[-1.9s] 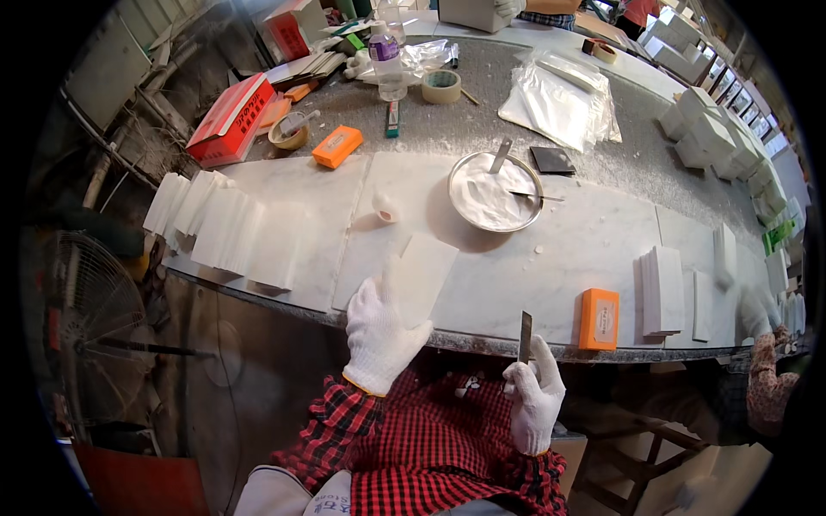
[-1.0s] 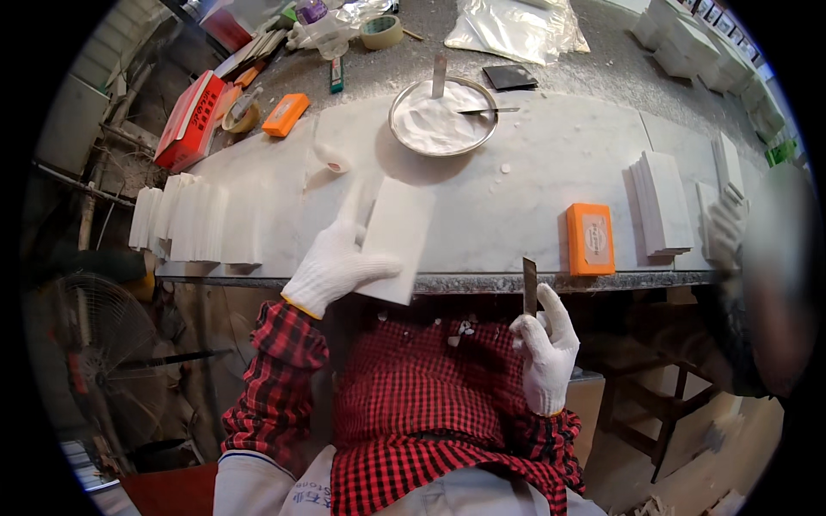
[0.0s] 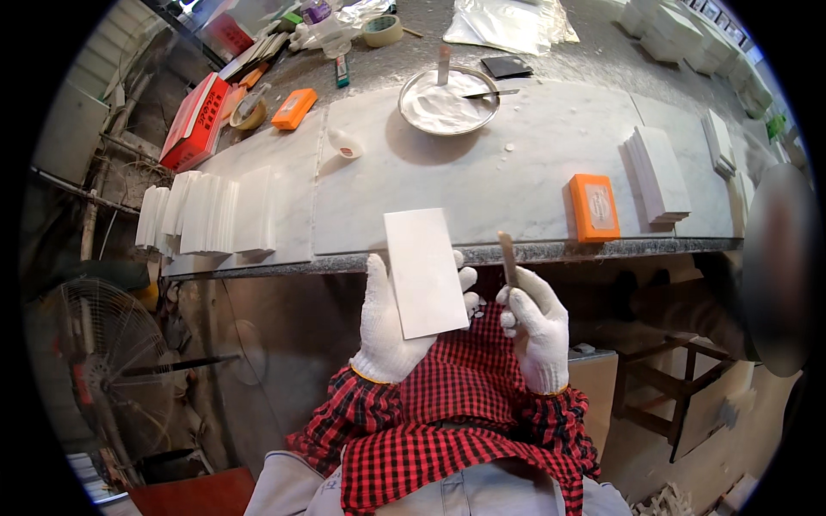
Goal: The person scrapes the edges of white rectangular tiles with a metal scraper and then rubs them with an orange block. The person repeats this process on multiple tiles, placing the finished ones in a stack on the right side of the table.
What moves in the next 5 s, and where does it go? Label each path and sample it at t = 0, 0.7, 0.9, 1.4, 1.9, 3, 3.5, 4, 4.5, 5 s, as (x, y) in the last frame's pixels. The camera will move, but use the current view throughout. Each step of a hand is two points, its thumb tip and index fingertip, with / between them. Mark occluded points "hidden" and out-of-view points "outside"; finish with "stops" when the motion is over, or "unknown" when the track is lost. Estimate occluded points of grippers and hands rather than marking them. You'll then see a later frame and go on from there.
white rectangular tile: (426, 272) (420, 264) (424, 262) (431, 259) (433, 261) (432, 254) (430, 256) (435, 254) (444, 270) (450, 278)
metal scraper blade: (508, 261) (457, 231) (453, 231) (451, 228) (446, 234) (501, 219) (458, 244) (437, 291) (473, 226) (456, 249)
left hand: (362, 256)/(438, 239) (365, 252)/(420, 238) (373, 248)/(419, 234) (390, 239)/(432, 234) (393, 241)/(432, 236) (386, 230)/(446, 229) (385, 233)/(435, 230) (388, 229)/(452, 230) (401, 247)/(452, 242) (405, 249)/(455, 252)
right hand: (516, 289)/(510, 267) (469, 260)/(472, 236) (461, 262)/(466, 236) (460, 257)/(461, 229) (459, 261)/(460, 230) (509, 244)/(504, 225) (472, 267)/(467, 242) (461, 305)/(454, 279) (479, 256)/(483, 233) (472, 273)/(472, 247)

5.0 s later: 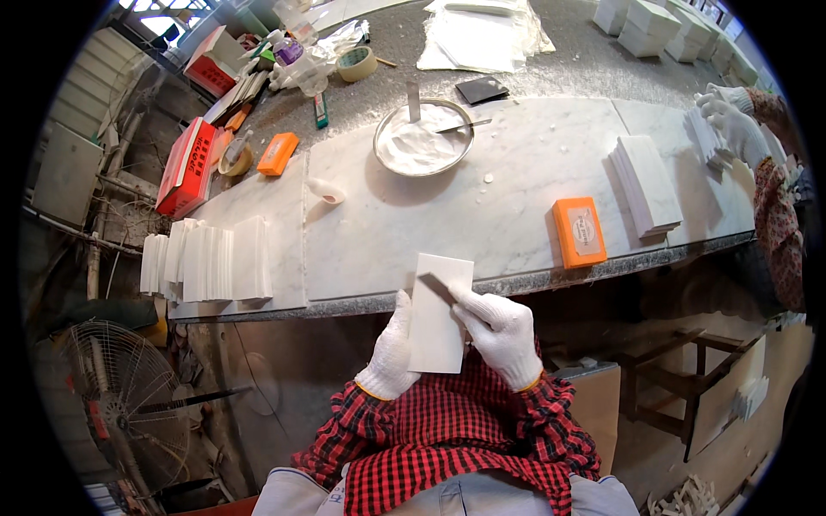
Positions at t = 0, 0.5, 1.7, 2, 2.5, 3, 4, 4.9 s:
white rectangular tile: (440, 313) (422, 283) (407, 274) (401, 274) (393, 263) (418, 254) (456, 246) (414, 237)
metal scraper blade: (440, 290) (491, 298) (491, 321) (491, 326) (441, 157) (445, 153) (445, 153) (437, 147)
left hand: (394, 290)/(444, 286) (360, 263)/(434, 251) (351, 259)/(421, 247) (346, 262)/(415, 245) (336, 260)/(397, 228) (371, 249)/(428, 228) (411, 245)/(461, 233) (380, 239)/(407, 224)
right hand: (459, 309)/(458, 283) (495, 318)/(482, 299) (476, 326)/(487, 341) (470, 343)/(497, 336) (467, 160)/(455, 141) (454, 272)/(468, 220) (482, 295)/(502, 249) (473, 152)/(468, 142)

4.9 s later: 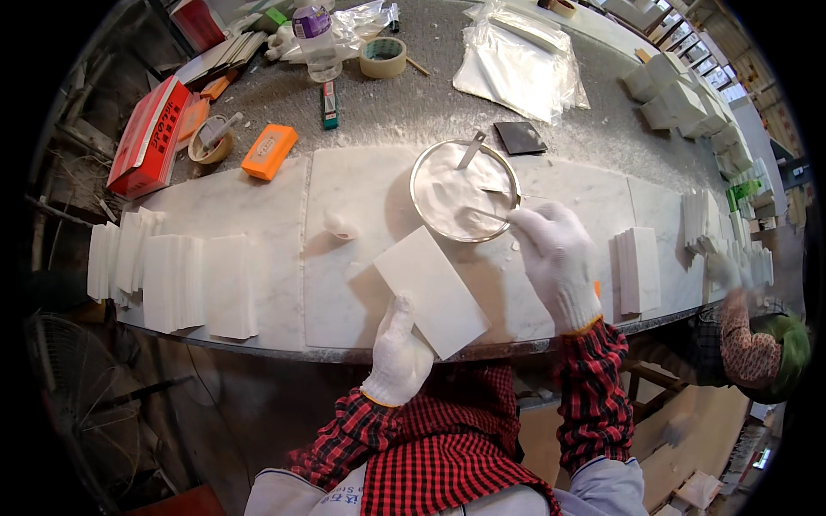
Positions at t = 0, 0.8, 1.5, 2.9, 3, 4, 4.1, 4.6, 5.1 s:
white rectangular tile: (432, 293) (425, 272) (425, 269) (425, 252) (424, 255) (437, 255) stops
metal scraper blade: (489, 215) (479, 232) (470, 259) (506, 197) (502, 202) (474, 232) (475, 228) (477, 236) (480, 240)
left hand: (399, 293)/(421, 273) (393, 275)/(416, 255) (393, 270)/(418, 250) (385, 239)/(416, 229) (384, 241)/(415, 230) (400, 243)/(430, 232) (400, 243)/(430, 232) (400, 247)/(428, 234) (396, 248)/(425, 237)
right hand: (519, 227)/(517, 216) (507, 235)/(497, 227) (497, 265)/(489, 250) (527, 183)/(517, 178) (526, 187)/(516, 181) (504, 217)/(494, 216) (505, 215)/(494, 213) (506, 221)/(495, 220) (507, 225)/(497, 221)

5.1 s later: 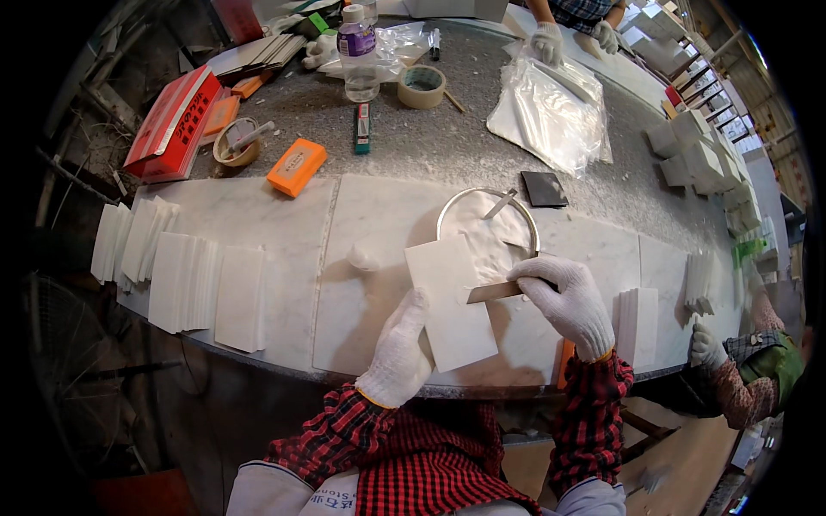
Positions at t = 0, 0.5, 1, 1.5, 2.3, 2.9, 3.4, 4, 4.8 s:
white rectangular tile: (452, 303) (444, 310) (370, 346) (359, 335) (360, 337) (361, 336) (362, 336) (357, 355) (416, 323)
metal scraper blade: (497, 292) (516, 282) (509, 266) stops
small white glue bottle: (363, 258) (363, 258) (363, 258) (382, 266) (392, 367) (393, 367) (393, 366) (379, 247) (372, 252)
left hand: (416, 288)/(443, 279) (410, 296)/(438, 287) (335, 346)/(362, 323) (327, 337)/(349, 313) (330, 340)/(355, 322) (330, 341)/(358, 323) (331, 339)/(359, 323) (320, 350)/(349, 333) (378, 315)/(405, 299)
right hand: (524, 280)/(515, 274) (543, 273)/(534, 267) (499, 294)/(510, 258) (390, 277)/(400, 250) (409, 361)/(413, 359) (409, 358)/(412, 356) (412, 358)/(413, 358) (384, 259)/(400, 238) (546, 280)/(559, 254)

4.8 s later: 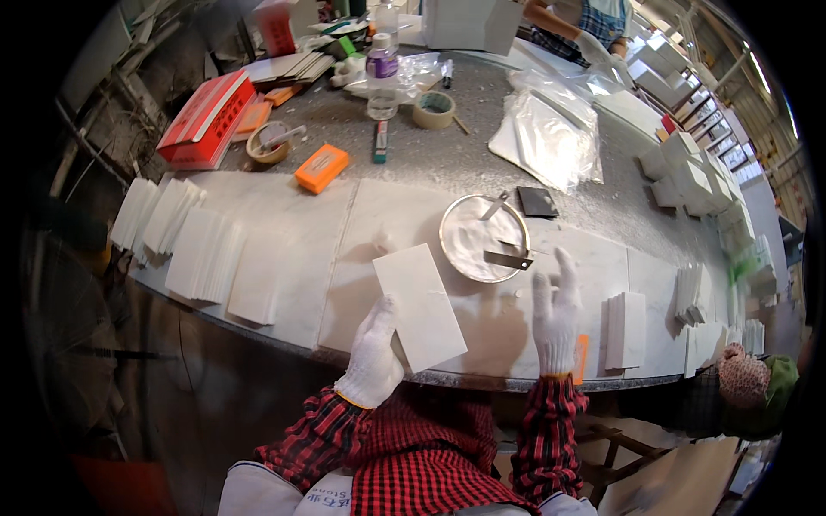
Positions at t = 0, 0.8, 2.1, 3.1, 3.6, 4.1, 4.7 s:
white rectangular tile: (419, 307) (448, 283) (483, 237) (391, 333) stops
metal scraper blade: (508, 261) (501, 258) (518, 269) (429, 315) (425, 317) (419, 313) (416, 328)
left hand: (386, 295)/(411, 286) (423, 267)/(442, 263) (473, 237)/(470, 219) (383, 356)/(376, 307) (392, 378)/(404, 312) stops
right hand: (538, 275)/(550, 255) (530, 256)/(519, 254) (532, 289)/(534, 279) (457, 325)/(456, 318) (442, 327)/(439, 311) (435, 323)/(431, 308) (427, 340)/(424, 326)

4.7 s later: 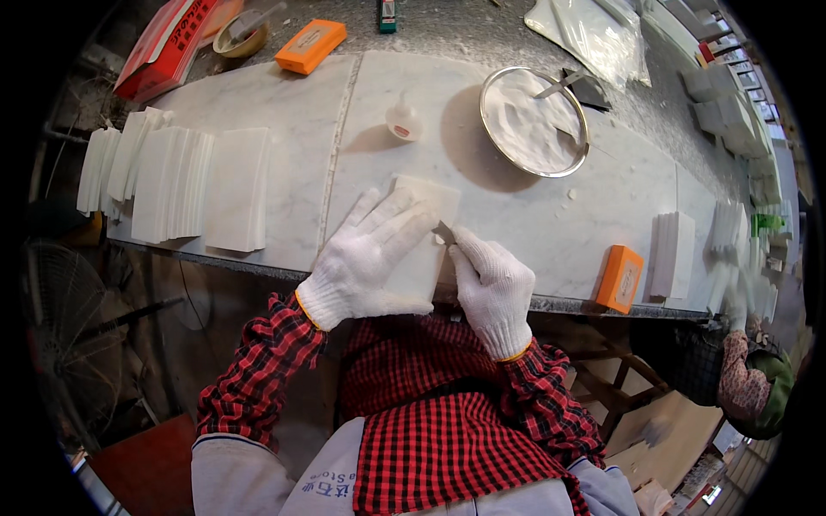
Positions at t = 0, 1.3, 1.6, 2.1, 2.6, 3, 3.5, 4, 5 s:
metal scraper blade: (445, 233) (514, 230) (458, 222) (437, 219) (432, 213) (429, 226) (426, 230) (422, 249) (421, 220)
left hand: (422, 296)/(429, 215) (446, 292)/(466, 224) (416, 299)/(400, 203) (409, 305)/(385, 215) (402, 305)/(405, 212) (408, 295)/(404, 208) (409, 297)/(407, 211) (407, 301)/(408, 218) (408, 284)/(372, 220)
right hand: (460, 249)/(456, 231) (523, 258)/(521, 238) (483, 245)/(480, 223) (465, 239)/(454, 211) (465, 235)/(444, 205) (460, 249)/(438, 217) (453, 257)/(436, 225) (442, 270)/(436, 238) (448, 245)/(435, 214)

